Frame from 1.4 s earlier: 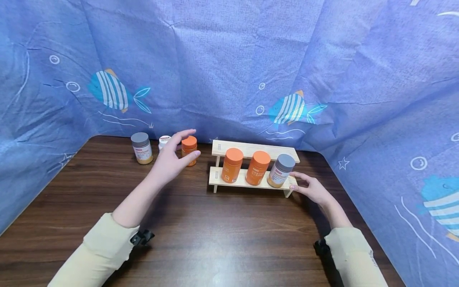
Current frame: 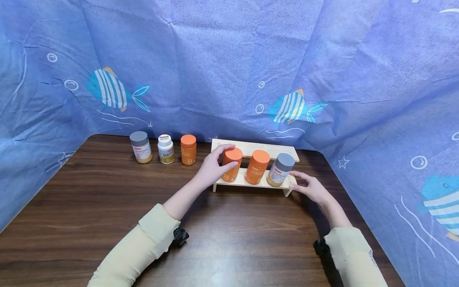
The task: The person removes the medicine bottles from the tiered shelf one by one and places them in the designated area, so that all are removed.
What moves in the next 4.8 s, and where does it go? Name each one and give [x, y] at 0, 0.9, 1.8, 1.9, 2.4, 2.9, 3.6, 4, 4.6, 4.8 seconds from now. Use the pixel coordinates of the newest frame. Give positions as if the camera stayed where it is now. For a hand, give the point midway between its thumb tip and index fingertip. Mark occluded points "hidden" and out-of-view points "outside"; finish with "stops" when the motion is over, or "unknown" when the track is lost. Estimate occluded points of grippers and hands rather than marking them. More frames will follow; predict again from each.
orange bottle: [231, 165] [230, 165] [212, 162] [209, 161] [197, 163] [189, 164] [189, 169] stops
left hand: [236, 155] [236, 155] [215, 151] [212, 151] [198, 152] [191, 155] [191, 159] [191, 159] [191, 155] [192, 152]

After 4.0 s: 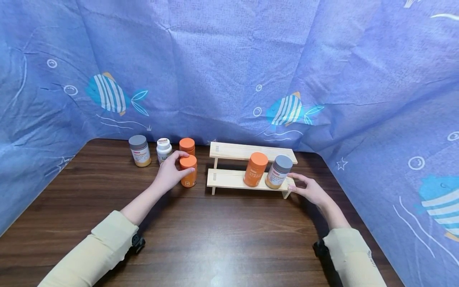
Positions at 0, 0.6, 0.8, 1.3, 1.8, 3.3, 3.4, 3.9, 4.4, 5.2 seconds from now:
left hand: [189, 162] [189, 157] [190, 154] [200, 148] [218, 147] [259, 158] [260, 158] [263, 161] [263, 162] [259, 161]

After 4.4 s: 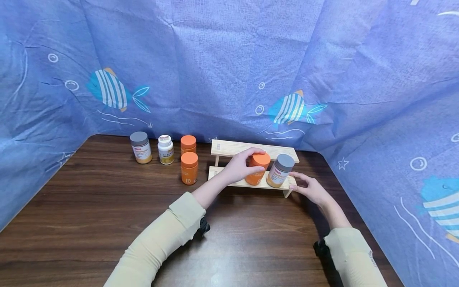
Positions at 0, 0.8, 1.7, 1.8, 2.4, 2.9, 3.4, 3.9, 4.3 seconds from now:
larger orange bottle: [257, 168] [253, 168] [240, 169] [238, 169] [227, 166] [207, 161] [189, 159] [174, 157] [163, 160]
left hand: [265, 161] [262, 160] [249, 157] [247, 157] [234, 154] [213, 148] [191, 147] [174, 147] [163, 148]

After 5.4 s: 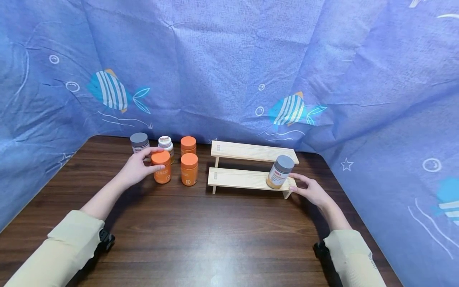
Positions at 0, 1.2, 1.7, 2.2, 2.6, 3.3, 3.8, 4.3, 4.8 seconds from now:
left hand: [162, 158] [159, 152] [168, 145] [183, 141] [196, 139] [226, 140] [249, 147] [269, 153] [281, 157]

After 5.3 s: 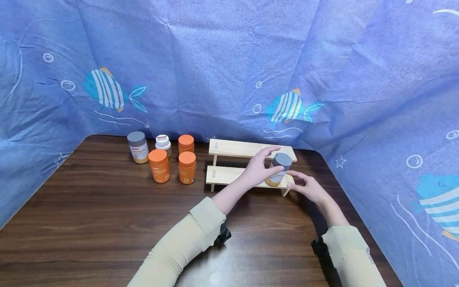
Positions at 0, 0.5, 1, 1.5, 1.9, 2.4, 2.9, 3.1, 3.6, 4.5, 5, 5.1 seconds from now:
gray-capped bottle: [278, 170] [279, 170] [279, 170] [278, 171] [276, 170] [270, 171] [261, 168] [256, 165] [242, 163] [200, 149] [168, 146] [163, 146]
left hand: [283, 157] [284, 161] [283, 161] [282, 161] [280, 160] [275, 161] [266, 157] [261, 154] [246, 153] [197, 139] [163, 135] [157, 135]

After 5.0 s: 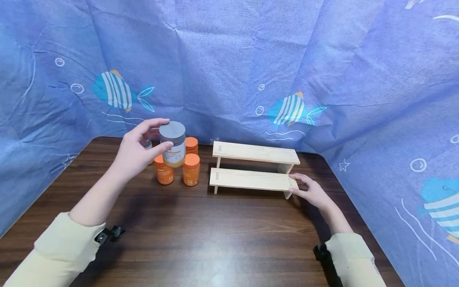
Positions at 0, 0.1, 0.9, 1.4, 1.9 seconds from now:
gray-capped bottle: [173, 144] [167, 144] [133, 150] [135, 159] [137, 164]
left hand: [168, 132] [162, 133] [127, 141] [129, 149] [130, 155]

